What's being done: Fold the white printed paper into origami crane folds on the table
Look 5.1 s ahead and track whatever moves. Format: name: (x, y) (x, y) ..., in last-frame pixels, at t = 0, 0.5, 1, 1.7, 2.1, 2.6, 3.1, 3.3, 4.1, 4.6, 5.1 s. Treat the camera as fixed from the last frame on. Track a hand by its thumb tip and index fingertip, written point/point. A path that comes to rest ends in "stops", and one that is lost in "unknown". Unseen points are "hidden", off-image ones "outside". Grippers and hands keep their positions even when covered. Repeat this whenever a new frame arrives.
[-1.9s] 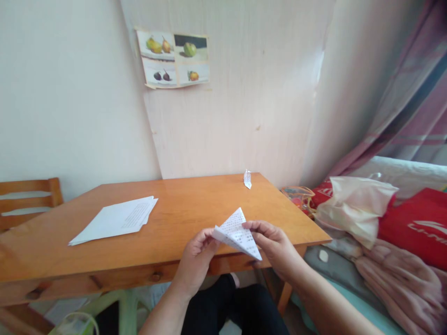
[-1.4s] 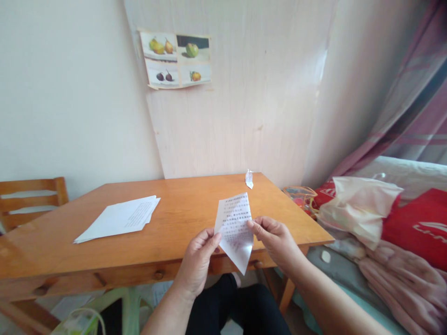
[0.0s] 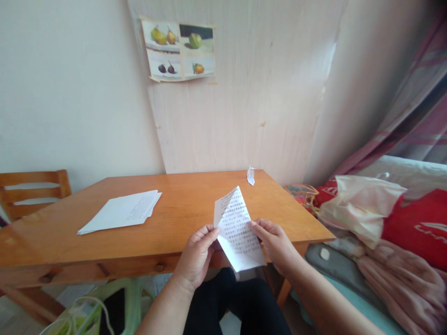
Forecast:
white printed paper sheet: (238, 231) (237, 229) (236, 227) (234, 224) (231, 216) (232, 221) (230, 226) (230, 226) (239, 232) (244, 242) (242, 246)
left hand: (220, 230)/(224, 232) (221, 230)/(224, 232) (220, 229)/(224, 232) (219, 227)/(219, 234) (221, 228)/(221, 231) (224, 227)/(224, 228) (228, 230)/(232, 226) (225, 228)/(230, 223) (214, 228)/(214, 224) (210, 230)/(207, 229) (207, 230)/(212, 232)
right hand: (250, 222)/(253, 236) (250, 222)/(252, 235) (249, 222)/(251, 233) (250, 222)/(253, 226) (233, 241)/(234, 240) (232, 246)/(233, 239) (230, 240)/(238, 228) (238, 232)/(242, 223) (262, 222)/(260, 225) (272, 217)/(264, 219) (265, 226)/(262, 219)

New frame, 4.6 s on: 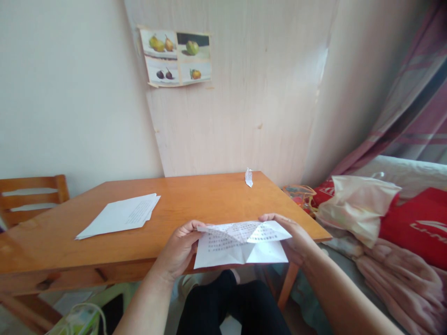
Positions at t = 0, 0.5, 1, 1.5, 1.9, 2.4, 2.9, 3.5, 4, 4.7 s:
white printed paper sheet: (242, 243) (240, 247) (234, 266) (226, 241) (234, 256) (233, 252) (230, 242) (232, 239) (227, 247) (224, 236)
left hand: (208, 232)/(205, 231) (205, 233)/(210, 234) (227, 249)/(228, 251) (219, 231)/(221, 231) (221, 235)/(222, 233) (223, 234)/(222, 231) (217, 231)/(214, 226) (221, 241)/(220, 229) (218, 244)/(216, 231) (195, 231)/(214, 230)
right hand: (269, 218)/(261, 220) (262, 227)/(259, 220) (254, 233)/(245, 213) (250, 223)/(244, 228) (246, 236)/(241, 234) (250, 229)/(242, 223) (241, 240)/(242, 248) (247, 240)/(247, 247) (252, 245)/(249, 260) (244, 233)/(246, 239)

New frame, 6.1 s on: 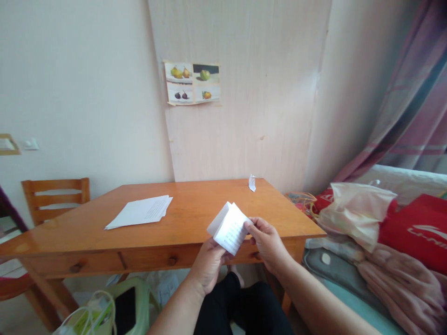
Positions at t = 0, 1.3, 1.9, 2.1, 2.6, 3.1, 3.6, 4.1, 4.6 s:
white printed paper sheet: (229, 227) (221, 227) (232, 228) (230, 222) (232, 213) stops
left hand: (232, 239)/(233, 232) (226, 224)/(210, 213) (220, 225)/(219, 218) (214, 225)/(217, 224) (210, 212)/(212, 213) (214, 206)/(216, 208) (217, 207)/(219, 206) (216, 205)/(219, 204) (216, 205)/(218, 202)
right hand: (246, 221)/(245, 223) (239, 238)/(240, 245) (242, 233)/(246, 242) (249, 227)/(252, 235) (259, 215)/(262, 223) (256, 211)/(256, 217) (258, 209)/(258, 203) (258, 216)/(252, 214) (259, 217)/(253, 215)

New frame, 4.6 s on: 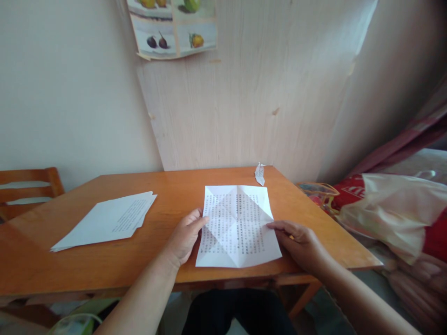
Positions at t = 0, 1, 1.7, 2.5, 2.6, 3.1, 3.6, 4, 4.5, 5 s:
white printed paper sheet: (237, 226) (245, 232) (239, 231) (239, 235) (237, 236) (238, 236) (242, 240) stops
left hand: (211, 217)/(215, 209) (236, 256)/(234, 222) (219, 233)/(215, 215) (243, 258)/(247, 241) (243, 258)/(247, 242) (237, 255)/(243, 244) (233, 253)/(241, 249) (222, 253)/(230, 250) (230, 254)/(232, 253) (231, 255)/(233, 255)
right hand: (276, 233)/(266, 228) (280, 227)/(271, 230) (272, 229)/(268, 217) (269, 231)/(261, 221) (266, 234)/(259, 230) (269, 239)/(261, 232) (278, 254)/(269, 242) (277, 261)/(269, 244) (278, 260)/(269, 244) (273, 250)/(263, 239)

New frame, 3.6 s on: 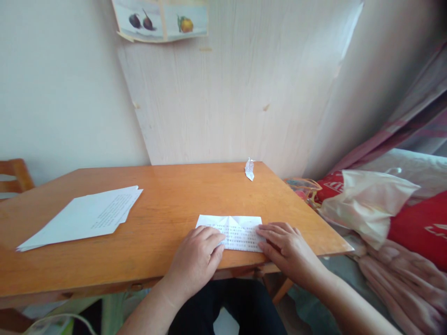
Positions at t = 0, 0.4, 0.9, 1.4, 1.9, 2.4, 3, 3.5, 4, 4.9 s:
white printed paper sheet: (230, 233) (230, 234) (230, 233) (230, 232) (231, 232) (232, 232) (230, 232) (234, 242) (227, 218) (228, 246)
left hand: (220, 246)/(228, 241) (209, 246)/(218, 243) (217, 246)/(219, 246) (218, 247)/(220, 248) (214, 247)/(221, 246) (234, 260)/(233, 241) (199, 252)/(198, 247) (240, 270)/(239, 255) (212, 218)/(216, 218) (210, 234)/(207, 217)
right hand: (263, 245)/(255, 234) (262, 251)/(256, 236) (263, 250)/(256, 236) (259, 241)/(249, 231) (237, 264)/(237, 262) (261, 265)/(255, 259) (262, 271)/(256, 254) (269, 272)/(261, 271) (275, 240)/(286, 210) (247, 243)/(242, 226)

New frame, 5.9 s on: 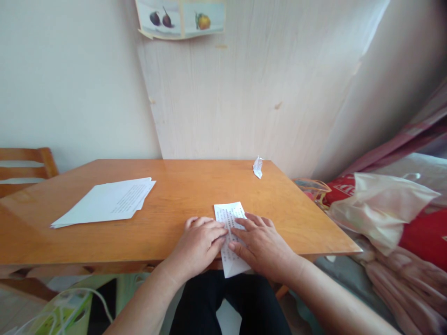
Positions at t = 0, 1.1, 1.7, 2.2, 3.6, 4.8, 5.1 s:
white printed paper sheet: (233, 237) (237, 239) (232, 219) (230, 215) (227, 217) (230, 222) (234, 233)
left hand: (224, 239)/(232, 234) (214, 236)/(225, 234) (212, 234)/(222, 226) (209, 239)/(216, 223) (216, 238)/(224, 231) (220, 241)/(224, 234) (228, 262)/(231, 242)
right hand: (232, 245)/(231, 234) (265, 243)/(250, 227) (248, 221)/(249, 230) (245, 214)/(244, 207) (237, 220)/(232, 214) (242, 252)/(237, 232) (252, 261)/(242, 245)

